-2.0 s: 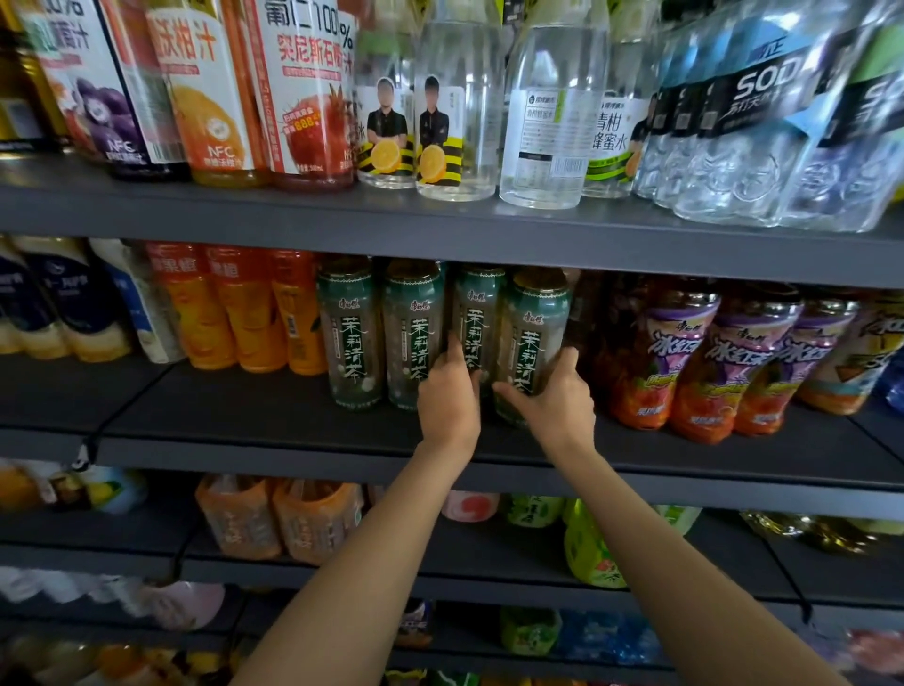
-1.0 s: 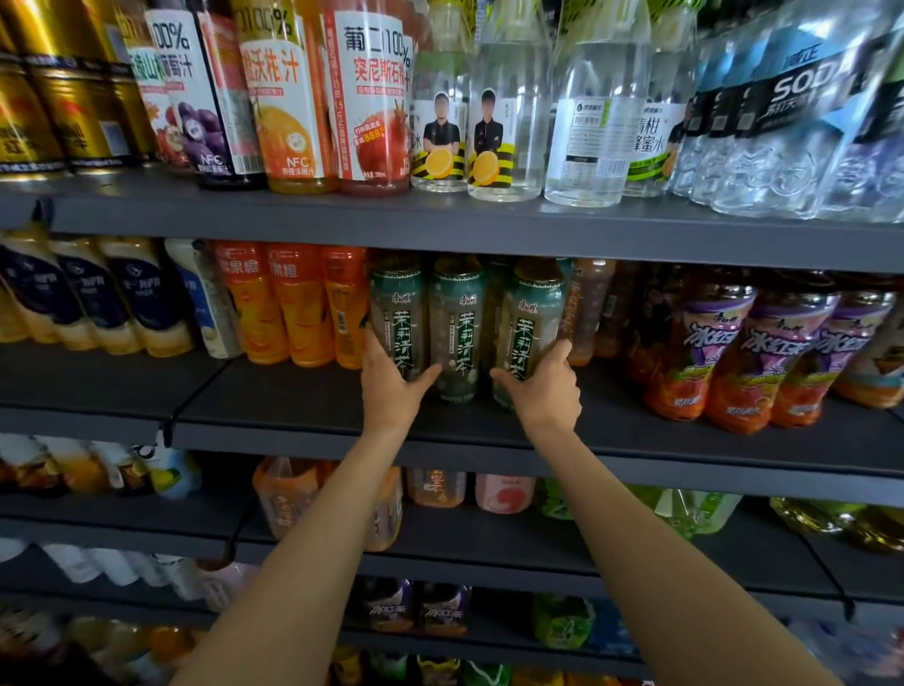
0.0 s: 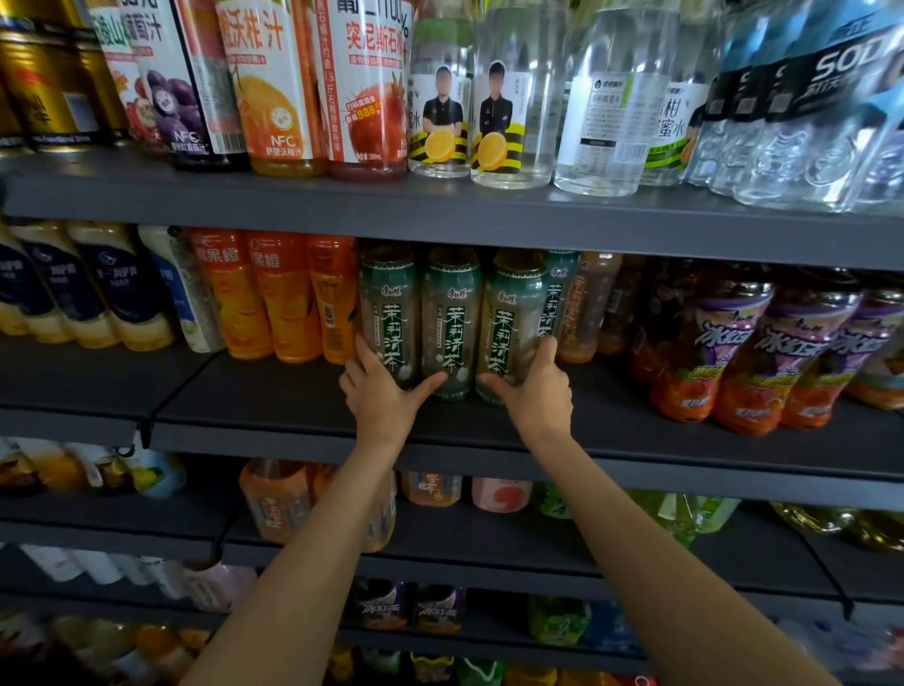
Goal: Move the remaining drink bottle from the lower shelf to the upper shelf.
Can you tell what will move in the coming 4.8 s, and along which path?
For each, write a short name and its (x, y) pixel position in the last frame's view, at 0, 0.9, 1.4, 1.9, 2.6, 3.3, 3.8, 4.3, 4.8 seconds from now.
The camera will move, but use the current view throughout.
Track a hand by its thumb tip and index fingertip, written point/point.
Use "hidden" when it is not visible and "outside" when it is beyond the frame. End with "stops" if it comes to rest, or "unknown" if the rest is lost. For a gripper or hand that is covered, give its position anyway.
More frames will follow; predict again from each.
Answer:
orange honey tea bottle: (589, 306) (589, 306) (589, 306) (591, 295) (693, 358) (742, 370) (641, 338) (613, 322) (613, 321)
orange honey tea bottle: (621, 304) (621, 304) (621, 304) (621, 304) (621, 304) (622, 296) (595, 302) hidden hidden
left hand: (443, 368)/(353, 331) (553, 335)/(557, 278) (512, 400)/(516, 344) (480, 409)/(509, 359) (614, 345)/(581, 317) (622, 333)/(594, 309) (566, 370)/(563, 342) (514, 406)/(518, 367) (551, 418)/(553, 371)
right hand: (482, 373)/(532, 350) (720, 340)/(753, 304) (586, 349)/(616, 327) (571, 321)/(604, 315) (660, 408)/(690, 409) (706, 419)/(734, 409) (619, 378)/(647, 373) (606, 368)/(628, 344) (650, 406)/(660, 370)

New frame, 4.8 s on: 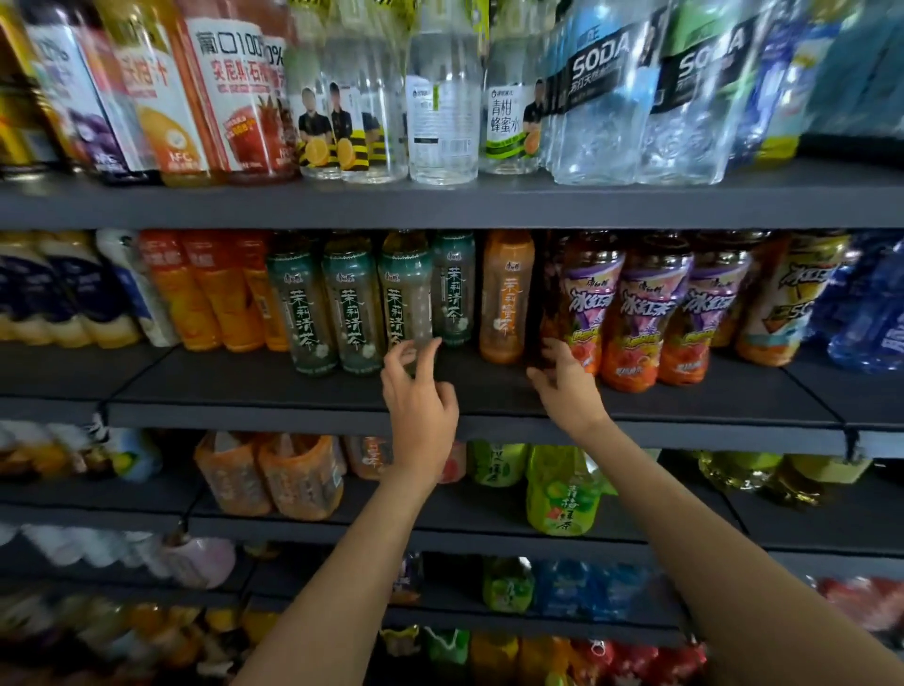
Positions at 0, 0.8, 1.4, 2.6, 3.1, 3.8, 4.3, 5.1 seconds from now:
dark blue sports drink bottle: (767, 85) (767, 85) (758, 44) outside outside outside stops
left hand: (436, 381)/(437, 341) (713, 150)/(723, 89) (681, 151)/(701, 91) outside (895, 387)/(886, 347) outside (764, 321)/(773, 290) (787, 304)/(824, 267)
right hand: (530, 369)/(544, 338) (901, 135)/outside (716, 111)/(758, 95) outside outside outside (860, 333)/outside outside

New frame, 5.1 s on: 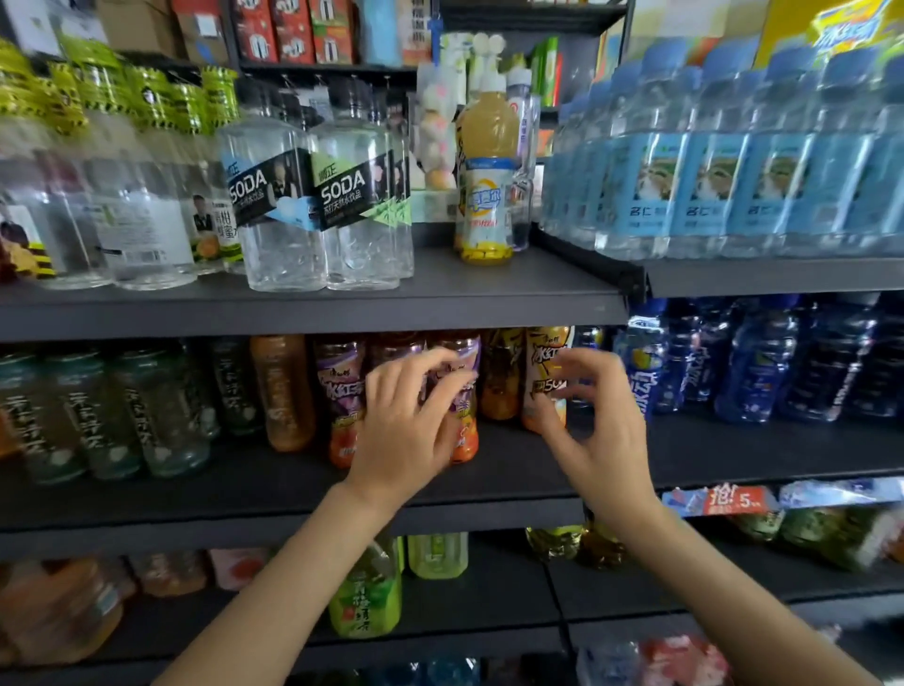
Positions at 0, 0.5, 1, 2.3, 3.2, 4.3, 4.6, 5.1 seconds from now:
yellow drink bottle with blue label: (487, 173) (487, 177) (499, 180) (429, 179) (440, 170) (453, 165) stops
iced tea bottle with yellow label: hidden hidden (466, 166) (478, 174) (588, 158) (554, 392) stops
left hand: (444, 397)/(466, 362) (385, 261)/(394, 230) (395, 251)/(397, 227) (456, 180)/(404, 130) (467, 228)/(426, 191) (441, 430)/(449, 382) (419, 377)/(429, 335) (381, 320)/(389, 286)
right hand: (533, 388)/(554, 347) (457, 198)/(515, 163) (477, 228)/(505, 208) (454, 193)/(485, 197) (543, 195)/(566, 162) (541, 430)/(562, 399) (575, 396)/(570, 376) (425, 237)/(465, 210)

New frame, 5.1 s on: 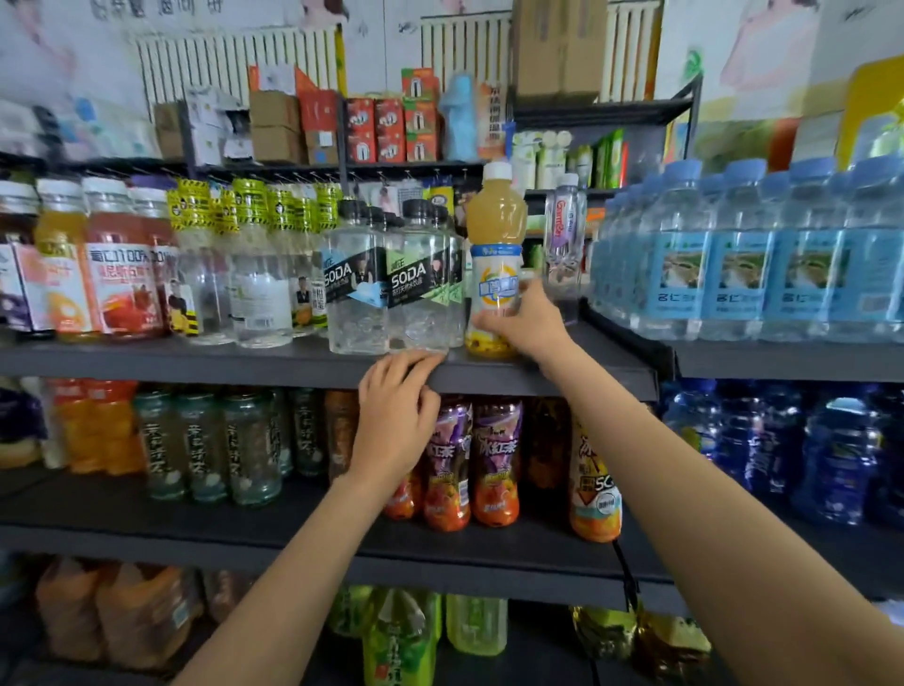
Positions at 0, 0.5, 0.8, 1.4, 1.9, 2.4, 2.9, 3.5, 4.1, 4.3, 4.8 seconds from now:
yellow drink bottle with blue label: (496, 262) (360, 275) (102, 335) outside outside outside outside outside stops
left hand: (426, 383)/(438, 354) (254, 394)/(269, 369) outside outside outside outside outside outside outside outside outside
right hand: (471, 314)/(509, 291) (355, 335)/(365, 313) (50, 414)/(114, 375) outside outside outside outside outside outside outside outside

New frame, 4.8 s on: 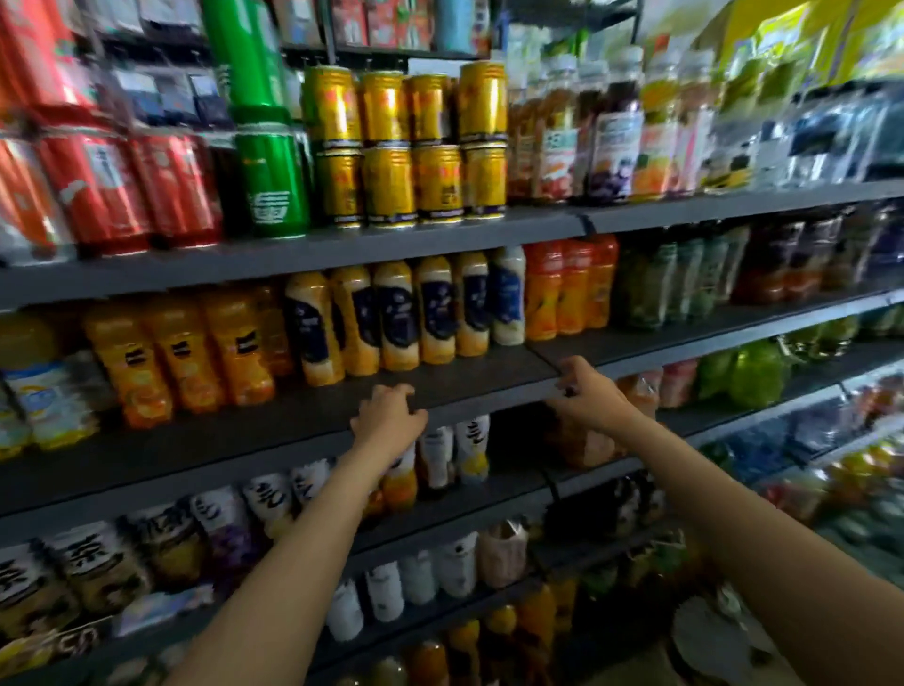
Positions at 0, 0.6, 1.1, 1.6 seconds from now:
left hand: (422, 404)/(410, 386) (654, 316)/(652, 290) (668, 317)/(669, 289) (690, 324)/(670, 296)
right hand: (543, 395)/(557, 367) (735, 322)/(750, 307) (704, 299)/(707, 286) (730, 308)/(711, 277)

